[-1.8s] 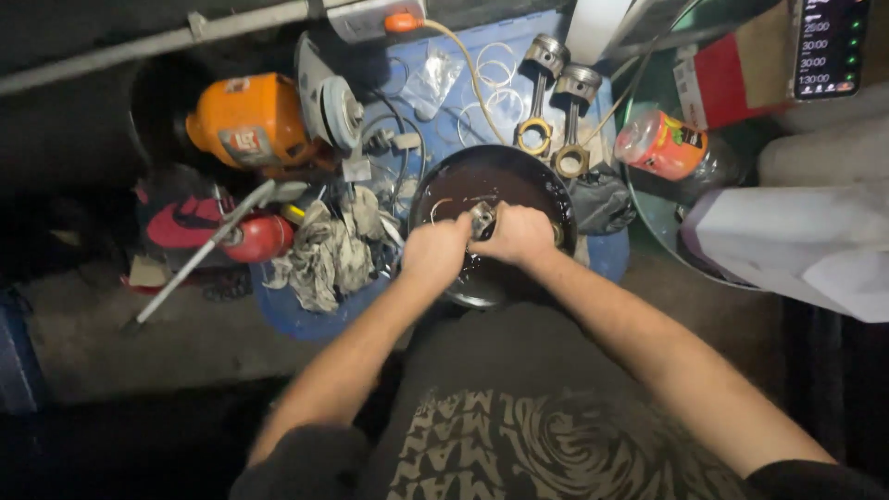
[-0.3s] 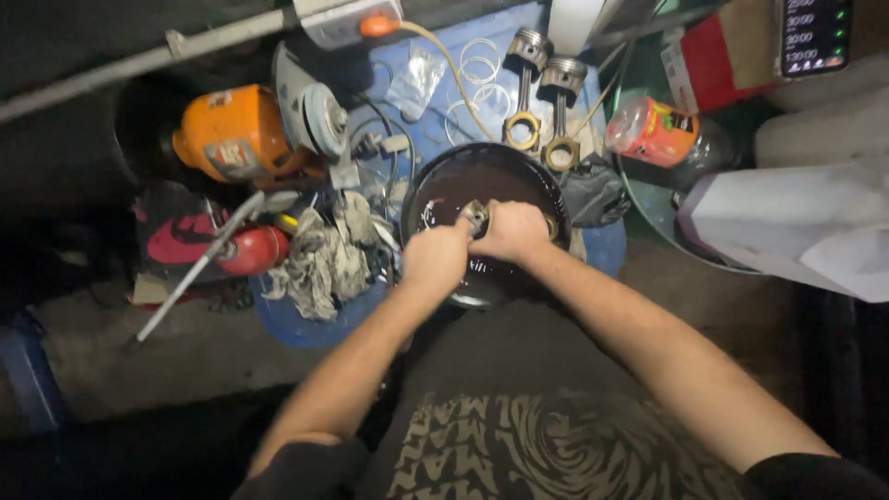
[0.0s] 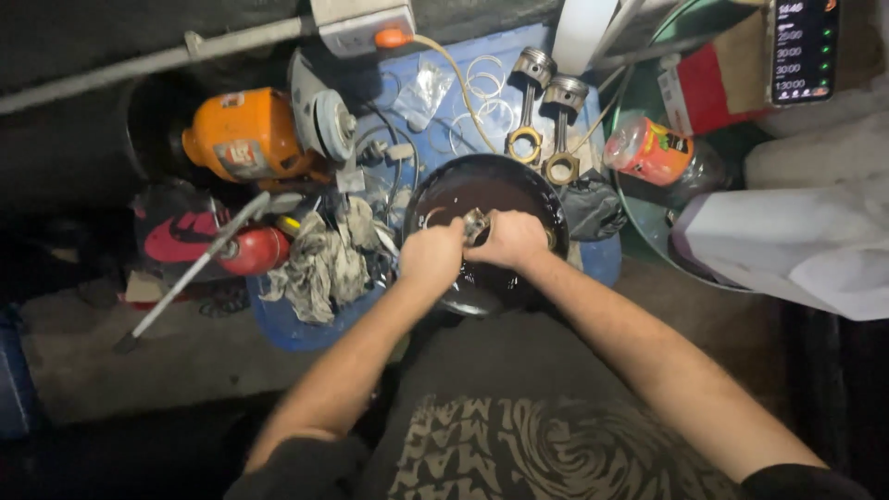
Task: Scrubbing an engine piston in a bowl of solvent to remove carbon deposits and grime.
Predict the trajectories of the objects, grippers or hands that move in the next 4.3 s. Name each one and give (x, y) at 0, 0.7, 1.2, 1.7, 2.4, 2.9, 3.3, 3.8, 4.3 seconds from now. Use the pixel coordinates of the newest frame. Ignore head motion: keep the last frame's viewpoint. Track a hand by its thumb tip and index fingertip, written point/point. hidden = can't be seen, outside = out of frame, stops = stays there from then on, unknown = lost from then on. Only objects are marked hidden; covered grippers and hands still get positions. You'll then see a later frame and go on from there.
left hand: (458, 245)/(452, 238) (488, 234)/(470, 216) (476, 246)/(462, 236) (473, 240)/(463, 232) (484, 241)/(470, 229) (460, 253)/(455, 250) (477, 230)/(469, 226) (439, 259)/(425, 261) (457, 253)/(444, 251)

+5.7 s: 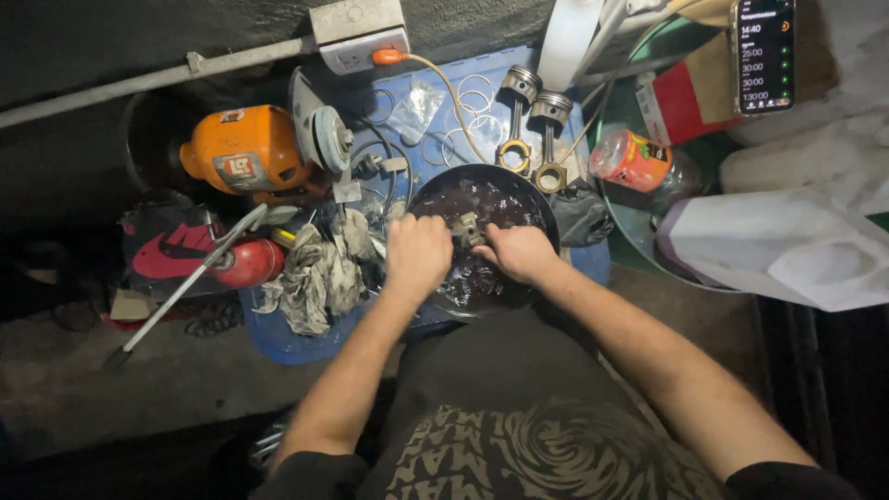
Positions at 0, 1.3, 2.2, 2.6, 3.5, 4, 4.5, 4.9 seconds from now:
left hand: (449, 230)/(438, 235) (459, 213)/(447, 213) (465, 219)/(452, 220) (458, 213)/(447, 213) (460, 211)/(448, 212) (463, 220)/(453, 223) (475, 227)/(463, 234) (460, 212)/(448, 216)
right hand: (478, 248)/(497, 242) (459, 265)/(492, 242) stops

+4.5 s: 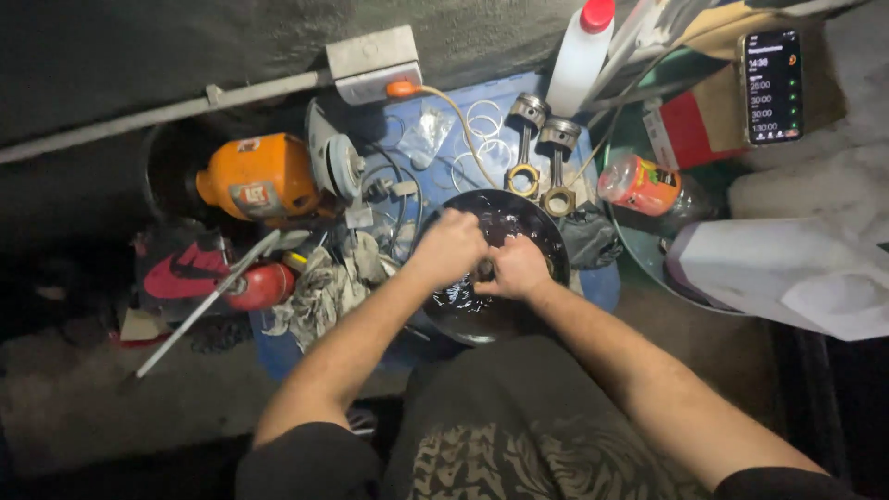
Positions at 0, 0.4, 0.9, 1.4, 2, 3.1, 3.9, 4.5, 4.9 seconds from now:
left hand: (485, 249)/(473, 255) (470, 234)/(458, 238) (477, 246)/(463, 248) (484, 251)/(475, 252) (476, 231)/(464, 235) (480, 238)/(469, 241) (470, 228)/(458, 233) (465, 258)/(453, 263) (455, 252)/(443, 259)

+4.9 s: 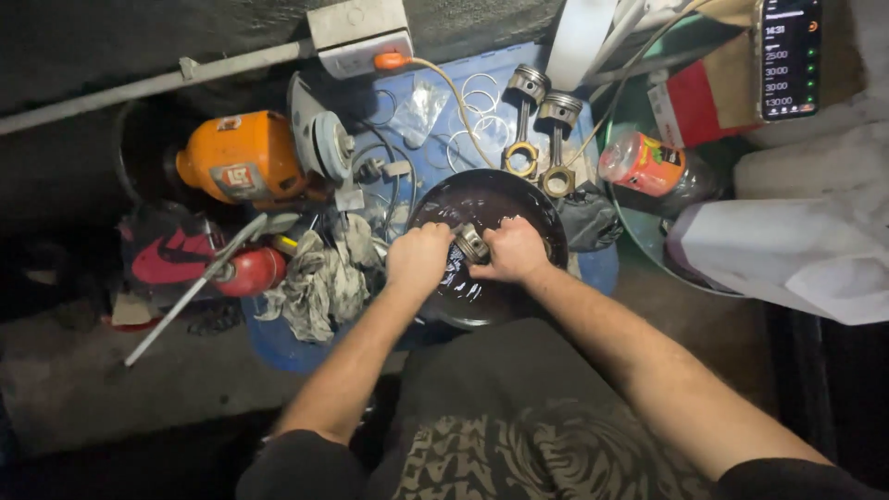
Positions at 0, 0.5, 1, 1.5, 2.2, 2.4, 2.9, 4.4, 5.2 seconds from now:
metal piston with connecting rod: (471, 242) (471, 242) (471, 241) (472, 243) (469, 244) (476, 244) (471, 242) (472, 247) (484, 256)
left hand: (451, 236)/(438, 243) (449, 237)/(439, 244) (447, 240)/(437, 246) (449, 252)/(437, 259) (442, 265)/(430, 271) (468, 243)/(456, 249) (430, 263)/(425, 270) (450, 228)/(446, 235) (491, 241)/(477, 242)

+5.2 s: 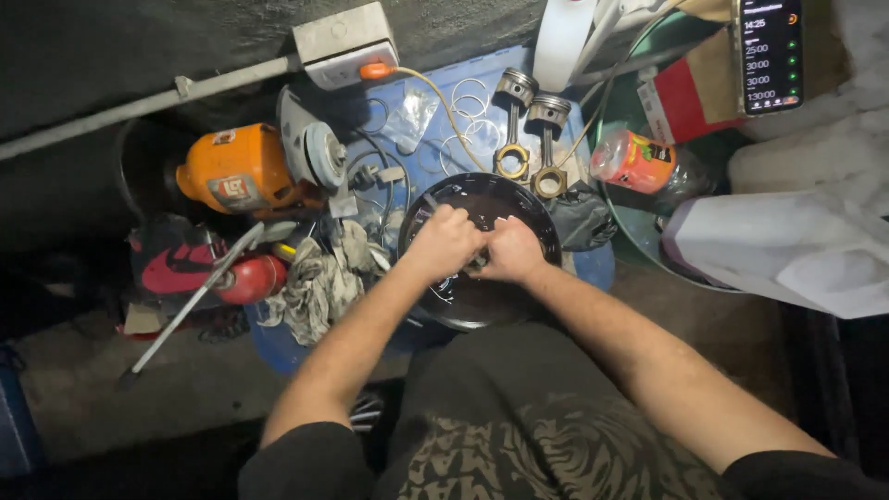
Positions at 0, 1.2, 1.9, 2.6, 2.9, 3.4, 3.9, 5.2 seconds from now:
metal piston with connecting rod: (478, 257) (478, 254) (467, 246) (481, 255) (482, 256) (481, 254) (466, 245) (460, 237)
small scrubbing brush: (435, 207) (425, 205) (426, 207) (427, 209) (428, 205) (425, 207) hidden (427, 223)
left hand: (482, 242)/(469, 243) (470, 231)/(462, 247) (447, 201)/(433, 214) (474, 237)/(463, 243) (478, 237)/(468, 244) (474, 236)/(465, 242) (426, 225)/(412, 240) (477, 247)/(438, 239)
right hand: (466, 275)/(491, 253) (467, 276)/(486, 250) (465, 275)/(488, 250) (468, 278)/(491, 253) (471, 275)/(491, 253) (466, 278)/(490, 252) (465, 278)/(487, 252) (464, 223)/(461, 260)

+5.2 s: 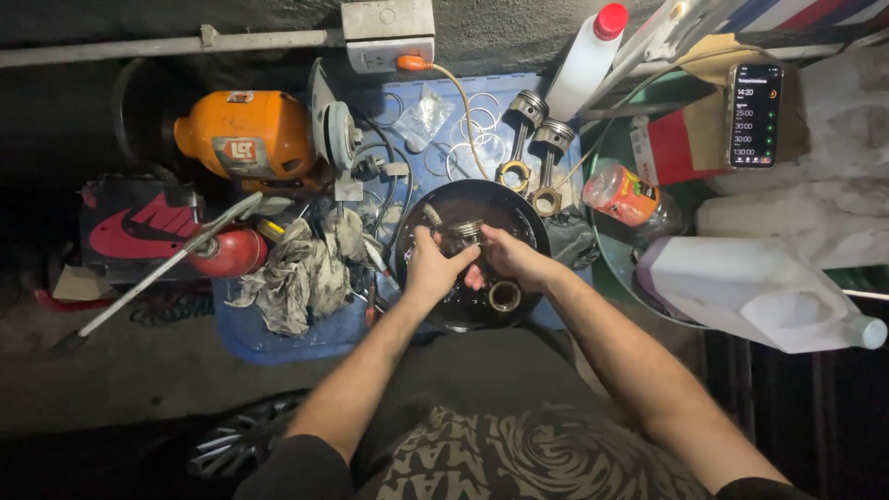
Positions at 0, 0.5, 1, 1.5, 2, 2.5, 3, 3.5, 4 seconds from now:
metal piston with connecting rod: (465, 237) (468, 237) (472, 228) (459, 258) stops
small scrubbing brush: (432, 221) (443, 224) (433, 227) (436, 254) hidden hidden hidden hidden hidden
left hand: (480, 249)/(439, 239) (472, 256)/(441, 238) (439, 249)/(428, 245) (433, 243)/(415, 246) (441, 244)/(428, 247) (440, 244)/(428, 249) (444, 250)/(431, 257) (450, 220)/(430, 228) (452, 230)/(435, 235)
right hand: (476, 222)/(466, 259) (472, 242)/(483, 244) (454, 251)/(492, 228) (458, 285)/(465, 240) (454, 289)/(471, 257) (455, 289)/(472, 255) (452, 292)/(472, 256) (460, 287)/(480, 258) (465, 289)/(481, 262)

